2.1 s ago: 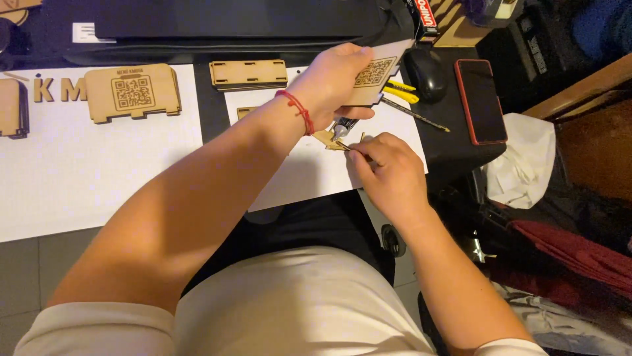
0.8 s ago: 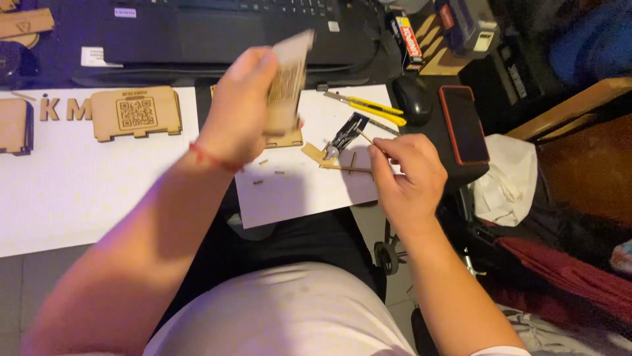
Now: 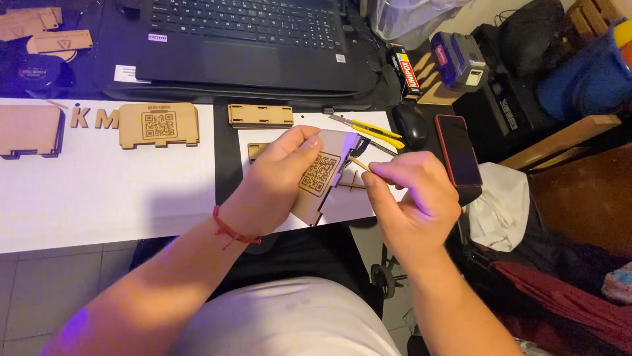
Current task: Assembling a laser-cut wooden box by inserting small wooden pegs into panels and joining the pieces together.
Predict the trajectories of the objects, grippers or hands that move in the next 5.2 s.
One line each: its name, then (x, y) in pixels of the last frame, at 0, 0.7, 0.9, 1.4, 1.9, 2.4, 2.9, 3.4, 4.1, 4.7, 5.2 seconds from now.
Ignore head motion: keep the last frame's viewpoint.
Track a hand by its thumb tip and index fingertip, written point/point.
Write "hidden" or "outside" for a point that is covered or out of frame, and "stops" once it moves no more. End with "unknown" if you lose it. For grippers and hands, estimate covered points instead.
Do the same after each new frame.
wooden panel with engraved QR code: (318, 175) (324, 177) (325, 178) (324, 181) (325, 185) (323, 187) (325, 191) (326, 197) (322, 200) (317, 212) (311, 172)
small thin wooden stick: (362, 165) (355, 181) (355, 180) (351, 183) (365, 167) (380, 167) (377, 169) (375, 169) (383, 176) (377, 173) hidden
left hand: (317, 142)/(334, 146) (322, 144)/(339, 148) (324, 144)/(340, 151) (325, 149)/(338, 153) (323, 153)/(338, 157) (323, 155)/(336, 161) (324, 158)/(339, 162) (329, 162)/(338, 171) (327, 163)/(337, 173) (327, 173)/(340, 183) (291, 148)/(293, 148)
right hand: (369, 170)/(374, 167) (367, 185)/(368, 182) (368, 183)/(367, 181) (364, 188)/(360, 189) (378, 170)/(378, 173) (388, 173)/(395, 177) (388, 174)/(387, 174) (380, 173)/(378, 174) (396, 180)/(386, 190) (388, 175)/(380, 186) (396, 216)/(387, 220)

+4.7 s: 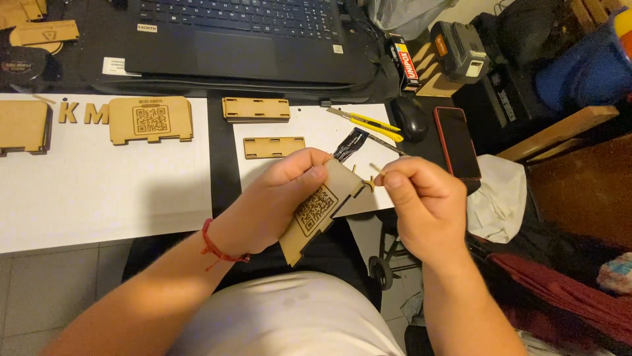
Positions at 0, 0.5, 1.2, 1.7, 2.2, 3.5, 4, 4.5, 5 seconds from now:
wooden panel with engraved QR code: (316, 210) (309, 169) (327, 180) (315, 100) (376, 130) (371, 125) (368, 110) (373, 122) (374, 121)
small thin wooden stick: (377, 169) hidden hidden (359, 184) (334, 178) (341, 172) (366, 156) (355, 162) (345, 167)
left hand: (326, 170)/(339, 180) (288, 144)/(291, 145) (282, 216)/(283, 209) (314, 102)/(328, 88) (373, 122)/(373, 130) (365, 116)/(372, 121) (359, 103)/(368, 106) (366, 115)/(364, 128) (368, 118)/(360, 130)
right hand: (388, 172)/(380, 183) (397, 214)/(387, 217) (351, 230)/(347, 228) (369, 191)/(365, 191) (344, 185)/(340, 183) (350, 178)/(349, 177) (376, 162)/(377, 158) (354, 160)/(345, 159) (346, 166)/(344, 167)

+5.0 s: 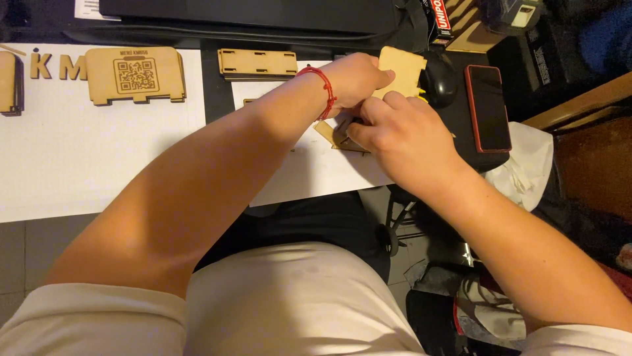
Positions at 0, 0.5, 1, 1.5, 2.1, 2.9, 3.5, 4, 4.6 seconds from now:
wooden panel with engraved QR code: (399, 77) (396, 80) (397, 82) (390, 58) (389, 154) (381, 207) (347, 240) (331, 276) (332, 301)
small thin wooden stick: (363, 132) (353, 137) (351, 145) (442, 126) (417, 217) (526, 298) (463, 310) (448, 298) (411, 266)
left hand: (391, 73)/(382, 89) (391, 71)/(390, 86) (392, 70)/(397, 84) (391, 44)/(391, 48) (374, 107)/(369, 179) (368, 218)/(374, 208) (287, 262)/(323, 223) (315, 247)/(265, 305) (315, 277)/(258, 327)
right hand: (363, 131)/(361, 132) (379, 135)/(375, 133) (367, 147)/(367, 145) (455, 141)/(444, 141) (431, 230)/(431, 221) (544, 324)/(525, 295) (481, 325)/(471, 308) (468, 311)/(458, 307) (438, 283)/(431, 279)

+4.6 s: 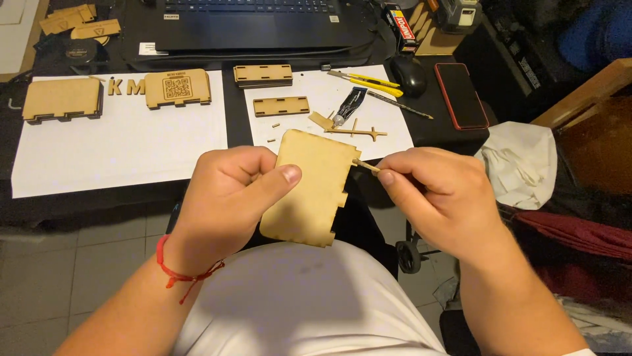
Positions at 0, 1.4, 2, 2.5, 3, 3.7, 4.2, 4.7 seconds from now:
small thin wooden stick: (367, 166) (371, 181) (354, 203) (358, 216) (359, 202) (359, 197) (356, 202) (355, 208)
left hand: (294, 171)/(255, 203) (296, 180)/(256, 209) (298, 167)/(261, 199) (301, 175)/(269, 204) (299, 169)/(267, 199) (298, 164)/(267, 193) (302, 163)/(265, 193) (301, 167)/(271, 195)
right hand: (387, 172)/(386, 177) (391, 181)/(390, 191) (371, 206)/(368, 214) (374, 216)/(383, 241) (377, 211)/(378, 221) (373, 202)/(375, 203) (370, 209)/(370, 203) (370, 211)/(369, 215)

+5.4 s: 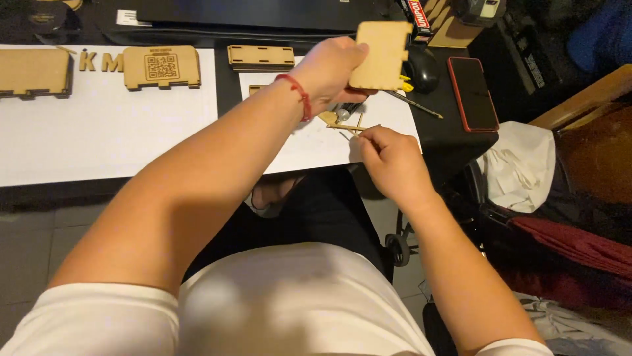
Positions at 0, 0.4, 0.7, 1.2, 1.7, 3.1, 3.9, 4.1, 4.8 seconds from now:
wooden panel with engraved QR code: (380, 56) (392, 74) (385, 71) (386, 71) (385, 73) (371, 59) (365, 93) (369, 98) (374, 113)
small thin wooden stick: (348, 137) (342, 120) (340, 116) (336, 116) (336, 116) (399, 106) (397, 127) (401, 131) (404, 144)
left hand: (365, 46)/(371, 59) (383, 58)/(387, 71) (376, 56)/(379, 69) (374, 59)/(365, 76) (373, 60)/(368, 75) (359, 38)/(342, 65) (344, 70)/(339, 100) (347, 76)/(341, 105) (350, 90)/(347, 118)
right hand: (364, 142)/(359, 144) (355, 127)/(354, 135) (352, 123)/(350, 131) (348, 124)/(345, 130) (346, 124)/(343, 129) (409, 114)/(410, 112) (413, 134)/(408, 134) (418, 141)/(413, 141) (422, 155)/(416, 151)

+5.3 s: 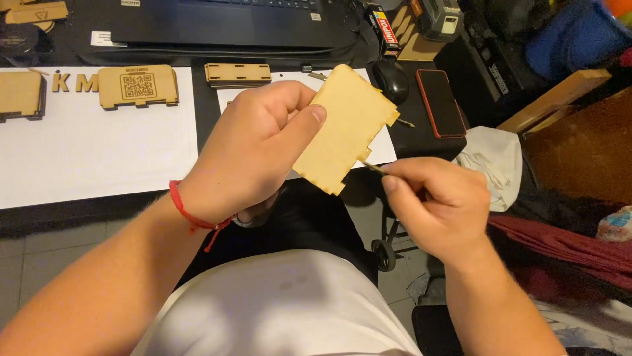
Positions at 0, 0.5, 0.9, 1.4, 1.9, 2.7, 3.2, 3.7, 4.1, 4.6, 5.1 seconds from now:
wooden panel with engraved QR code: (343, 129) (342, 134) (340, 135) (337, 133) (337, 132) (336, 128) (359, 60) (365, 89) (366, 91) (365, 90) (364, 83)
small thin wooden stick: (373, 168) (379, 161) (375, 160) (359, 180) (345, 192) (351, 184) (325, 138) (318, 135) (319, 134) (319, 134) (328, 128)
left hand: (317, 108)/(320, 132) (319, 114)/(317, 140) (316, 112)/(315, 142) (315, 110)/(310, 139) (315, 110)/(315, 138) (314, 106)/(311, 136) (341, 50)/(348, 61) (350, 74)/(352, 89) (352, 77)/(352, 91) (351, 78)/(345, 93) (351, 71)/(354, 85)
right hand: (391, 175)/(385, 172) (395, 168)/(391, 170) (391, 168)/(386, 169) (372, 189)/(370, 184) (360, 196)/(360, 198) (369, 194)/(362, 186) (335, 145)/(333, 149) (329, 144)/(328, 147) (328, 143)/(328, 146) (330, 140)/(327, 142) (339, 136)/(336, 134)

